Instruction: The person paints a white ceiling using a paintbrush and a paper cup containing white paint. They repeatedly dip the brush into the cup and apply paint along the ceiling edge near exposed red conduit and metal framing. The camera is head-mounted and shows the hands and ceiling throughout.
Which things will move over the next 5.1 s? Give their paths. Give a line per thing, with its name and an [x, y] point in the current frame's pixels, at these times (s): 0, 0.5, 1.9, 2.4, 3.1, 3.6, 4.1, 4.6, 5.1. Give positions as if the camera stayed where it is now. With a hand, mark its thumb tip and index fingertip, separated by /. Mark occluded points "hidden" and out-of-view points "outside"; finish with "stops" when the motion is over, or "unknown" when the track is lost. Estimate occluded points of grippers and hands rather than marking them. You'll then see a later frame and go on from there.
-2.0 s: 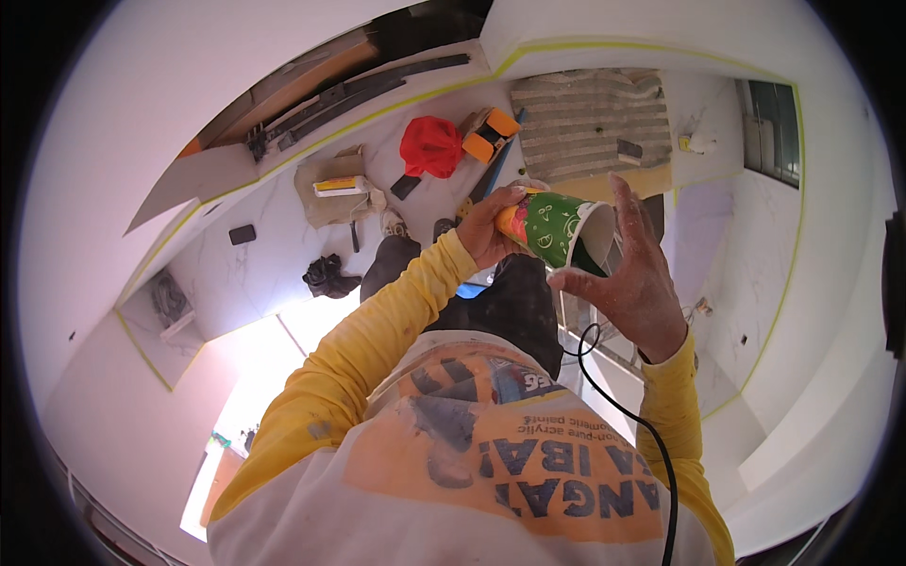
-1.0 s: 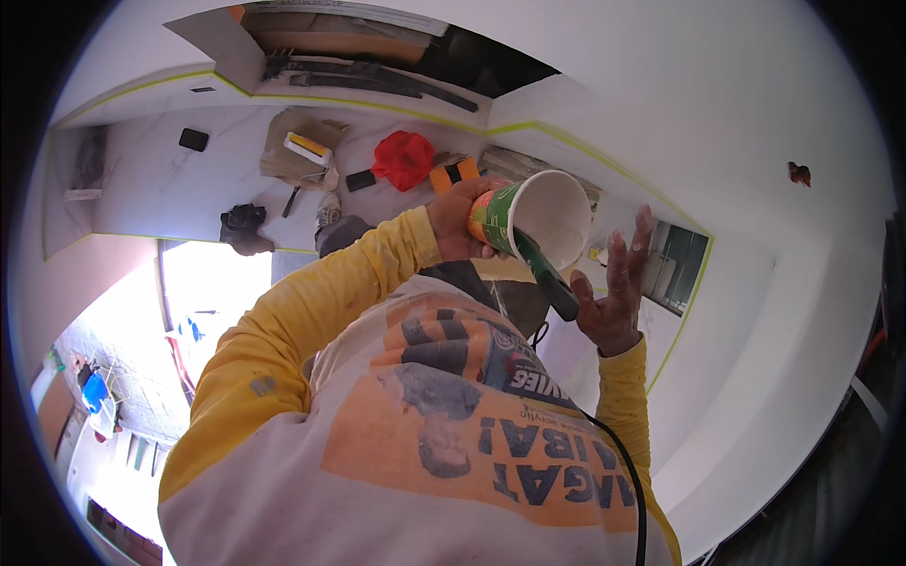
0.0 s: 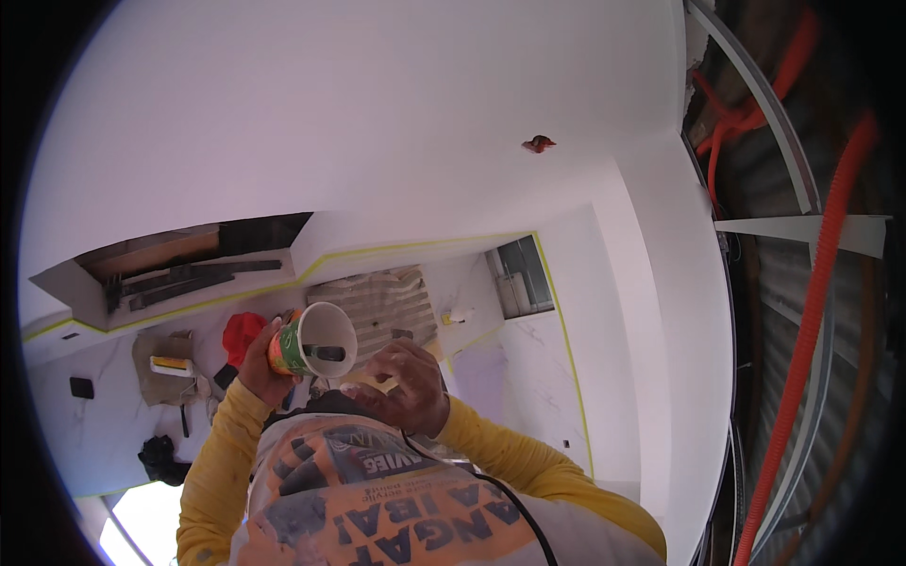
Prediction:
green patterned paper cup: [314, 342] [378, 343] [397, 298] [417, 278] [423, 260] [435, 254] [444, 226] [453, 210] [485, 194]
green-handled paintbrush: [320, 352] [408, 352] [517, 276] [550, 256] [547, 252] [553, 247] [517, 243] [518, 225] [531, 209]
left hand: [274, 318]/[299, 325] [342, 321]/[357, 327] [396, 280]/[407, 289] [411, 258]/[429, 260] [422, 242]/[433, 253] [436, 245]/[447, 260] [443, 220]/[454, 237] [450, 205]/[465, 222] [483, 195]/[504, 210]
right hand: [343, 399]/[359, 344] [401, 363]/[399, 337] [537, 281]/[533, 272] [567, 242]/[561, 246] [574, 228]/[558, 242] [581, 246]/[565, 246] [543, 244]/[535, 247] [542, 240]/[538, 242] [543, 236]/[538, 228]

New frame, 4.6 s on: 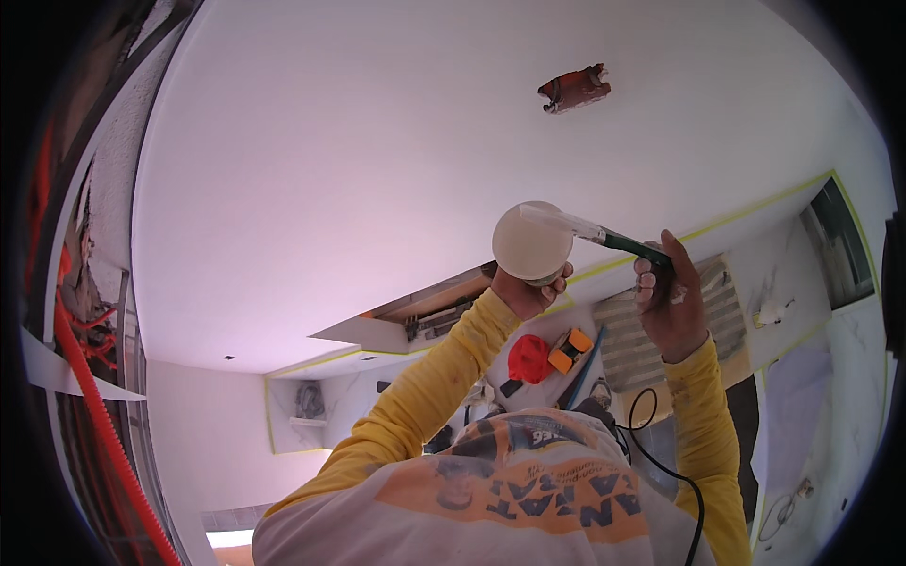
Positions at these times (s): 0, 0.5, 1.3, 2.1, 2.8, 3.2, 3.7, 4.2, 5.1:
green patterned paper cup: [532, 242] [540, 213] [429, 302] [390, 307] [383, 328] [381, 339] stops
green-handled paintbrush: [600, 235] [591, 206] hidden hidden hidden hidden hidden hidden hidden
left hand: [528, 237]/[560, 248] [552, 208]/[589, 215] [446, 302]/[478, 299] [418, 317]/[427, 313] [407, 329]/[422, 324] [403, 337]/[417, 338] [405, 341]/[429, 336] stops
right hand: [673, 236]/[656, 246] [652, 235]/[628, 228] unknown

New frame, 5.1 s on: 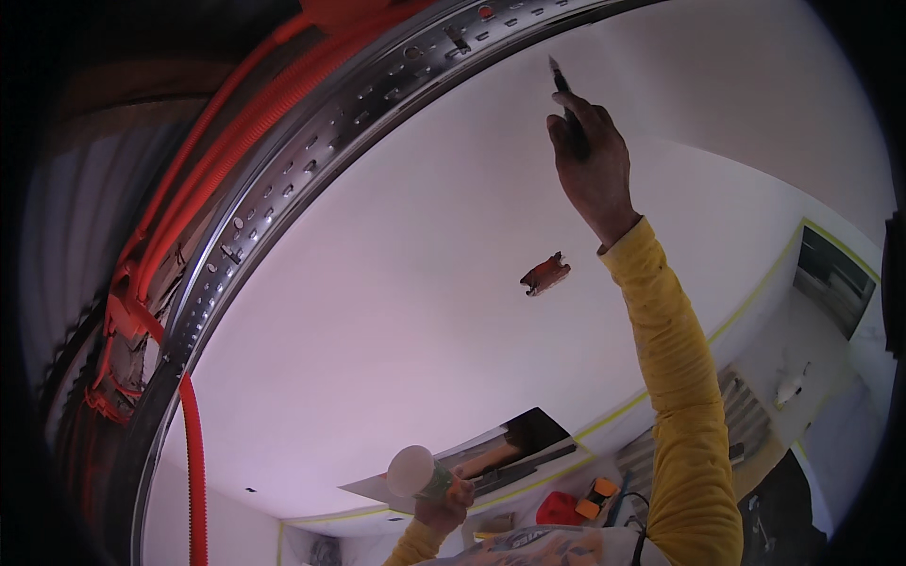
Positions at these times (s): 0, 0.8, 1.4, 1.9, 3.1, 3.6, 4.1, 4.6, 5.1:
green patterned paper cup: [419, 474] [425, 474] [418, 480] [424, 481] [415, 489] stops
green-handled paintbrush: [565, 96] [468, 178] [579, 78] [491, 161] [570, 60] [464, 135] [524, 138] [526, 122] [559, 105]
left hand: [437, 474]/[457, 469] [443, 476]/[462, 470] [435, 479]/[456, 476] [441, 483]/[461, 478] [432, 490]/[453, 481] stops
right hand: [554, 125]/[558, 103] [470, 192]/[477, 188] [540, 99]/[549, 96] [483, 193]/[488, 182] [545, 69]/[557, 69] [436, 166]/[451, 154] [554, 150]/[539, 138] [550, 136]/[542, 124] [581, 119]/[571, 108]

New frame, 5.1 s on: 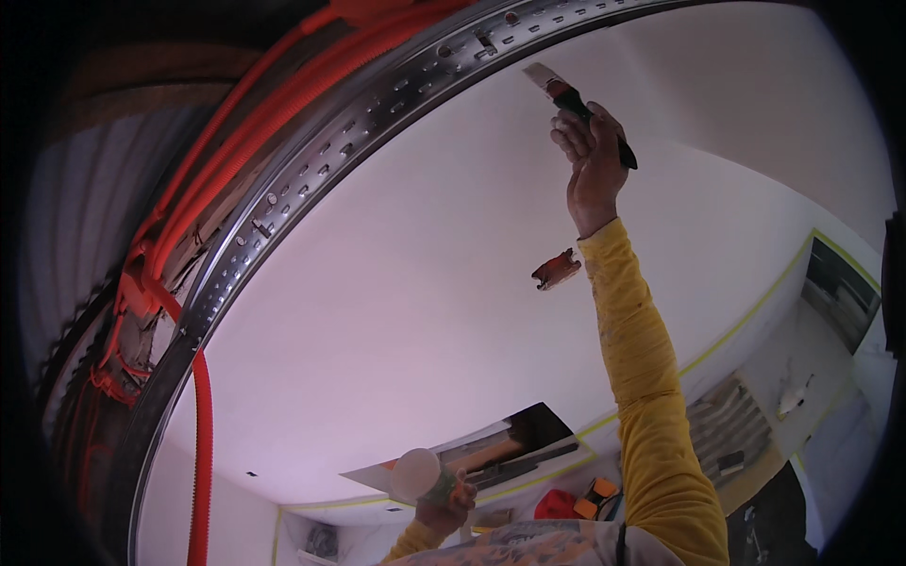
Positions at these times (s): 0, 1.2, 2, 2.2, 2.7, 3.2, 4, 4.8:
green patterned paper cup: [423, 477] [413, 488] [423, 475] [420, 476] [427, 457] [440, 446] [458, 431] [468, 433]
green-handled paintbrush: [573, 105] [624, 71] [518, 150] [570, 87] [538, 138] [492, 174] [449, 364] [441, 418]
left hand: [438, 478]/[459, 473] [430, 489]/[449, 485] [437, 475]/[457, 472] [432, 475]/[455, 471] [433, 456]/[462, 453] [437, 441]/[469, 440] [452, 432]/[475, 433] [444, 429]/[481, 431]
right hand: [595, 119]/[585, 108] [620, 88]/[617, 80] [502, 168]/[511, 166] [553, 100]/[557, 99] [538, 137]/[537, 140] [508, 172]/[496, 168] [467, 344]/[461, 348] [436, 427]/[446, 415]

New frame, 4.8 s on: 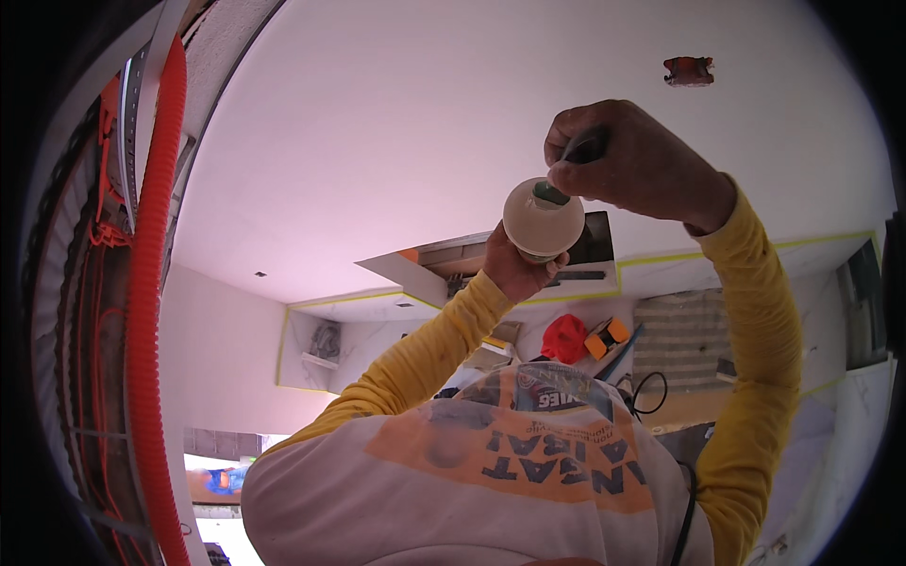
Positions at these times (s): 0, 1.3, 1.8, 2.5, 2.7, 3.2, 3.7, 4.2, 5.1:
green patterned paper cup: [544, 219] [498, 207] [467, 245] [458, 261] [456, 260] [452, 266] [449, 269] [438, 282] [444, 266]
green-handled paintbrush: [563, 175] outside hidden hidden outside outside hidden hidden outside
left hand: [514, 208]/[560, 219] [495, 206]/[538, 202] [461, 244]/[499, 240] [452, 260]/[487, 251] [450, 262]/[485, 252] [448, 267]/[482, 258] [446, 269]/[482, 263] [434, 281]/[466, 273] [443, 265]/[477, 260]
right hand: [558, 186]/[566, 174] outside unknown

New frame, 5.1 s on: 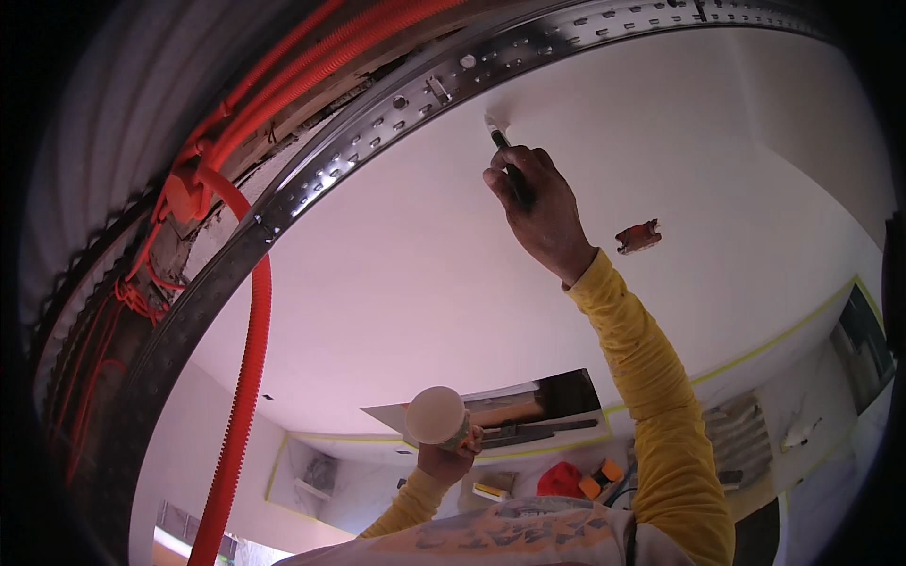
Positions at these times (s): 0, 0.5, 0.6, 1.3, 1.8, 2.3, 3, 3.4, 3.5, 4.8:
green patterned paper cup: [437, 417] [435, 427] [433, 429] [427, 436] [427, 439] [431, 436] [437, 432] stops
green-handled paintbrush: [505, 151] [586, 90] [574, 93] [447, 158] [483, 139] [486, 122] [563, 88] [681, 64] [654, 92] [514, 140]
left hand: [437, 417]/[464, 414] [433, 427]/[461, 425] [433, 429]/[460, 426] [425, 436]/[453, 433] [427, 438]/[453, 436] [430, 437]/[458, 432] [438, 432]/[464, 429] stops
right hand: [492, 172]/[504, 155] [559, 110]/[569, 95] [548, 114]/[559, 99] [440, 175]/[443, 162] [494, 150]/[489, 141] [493, 124]/[488, 121] [577, 87]/[570, 82] [679, 63]/[677, 58] [673, 94]/[674, 90] [548, 135]/[531, 128]

